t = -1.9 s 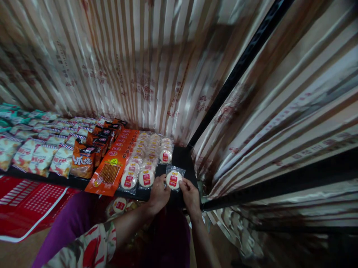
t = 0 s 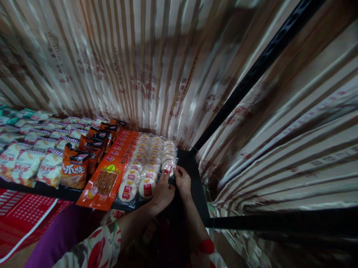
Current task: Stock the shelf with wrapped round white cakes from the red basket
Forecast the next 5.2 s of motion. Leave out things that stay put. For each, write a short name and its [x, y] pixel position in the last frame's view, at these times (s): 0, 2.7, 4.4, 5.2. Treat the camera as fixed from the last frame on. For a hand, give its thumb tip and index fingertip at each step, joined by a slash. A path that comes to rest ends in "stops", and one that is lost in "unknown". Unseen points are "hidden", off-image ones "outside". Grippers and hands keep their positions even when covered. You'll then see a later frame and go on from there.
wrapped round white cake: hidden hidden [121, 240] [131, 239]
left hand: [170, 187]/[170, 171] [106, 242]/[106, 232] [117, 240]/[120, 241] [123, 239]/[122, 240]

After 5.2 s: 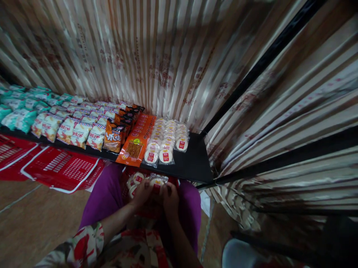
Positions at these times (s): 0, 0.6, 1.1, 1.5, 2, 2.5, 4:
wrapped round white cake: [157, 185] [167, 181] [174, 176] [182, 170] [188, 163] [188, 156] [182, 148]
left hand: [151, 186]/[151, 186] [159, 181]/[160, 179] [166, 175]/[168, 173] [174, 173]/[176, 167] [181, 166]/[184, 159] [183, 161]/[184, 154] [184, 153]/[181, 148]
right hand: [166, 186]/[165, 184] [175, 182]/[175, 177] [182, 177]/[183, 173] [188, 173]/[188, 170] [194, 166]/[194, 164] [192, 159]/[193, 158] [185, 152]/[187, 149]

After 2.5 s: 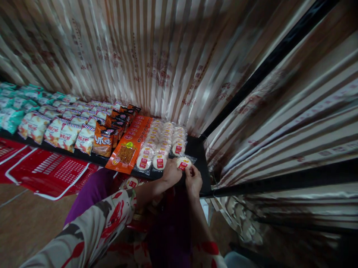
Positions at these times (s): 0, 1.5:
wrapped round white cake: [183, 164] [178, 154]
left hand: [178, 169]/[179, 161] [179, 160]/[177, 154]
right hand: [188, 167]/[189, 165] [181, 158]/[184, 154]

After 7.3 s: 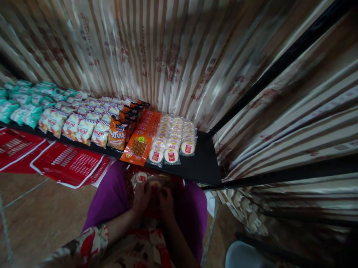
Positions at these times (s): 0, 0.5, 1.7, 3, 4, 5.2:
wrapped round white cake: [155, 188] [162, 183] [181, 176] [192, 165] [190, 155] [188, 152]
left hand: [149, 186]/[149, 184] [156, 182]/[155, 180] [172, 181]/[176, 173] [185, 169]/[187, 162] [186, 160]/[185, 153] [189, 163]/[188, 153]
right hand: [161, 192]/[160, 189] [169, 191]/[169, 187] [189, 184]/[189, 180] [198, 172]/[198, 166] [194, 162]/[195, 156] [193, 161]/[194, 155]

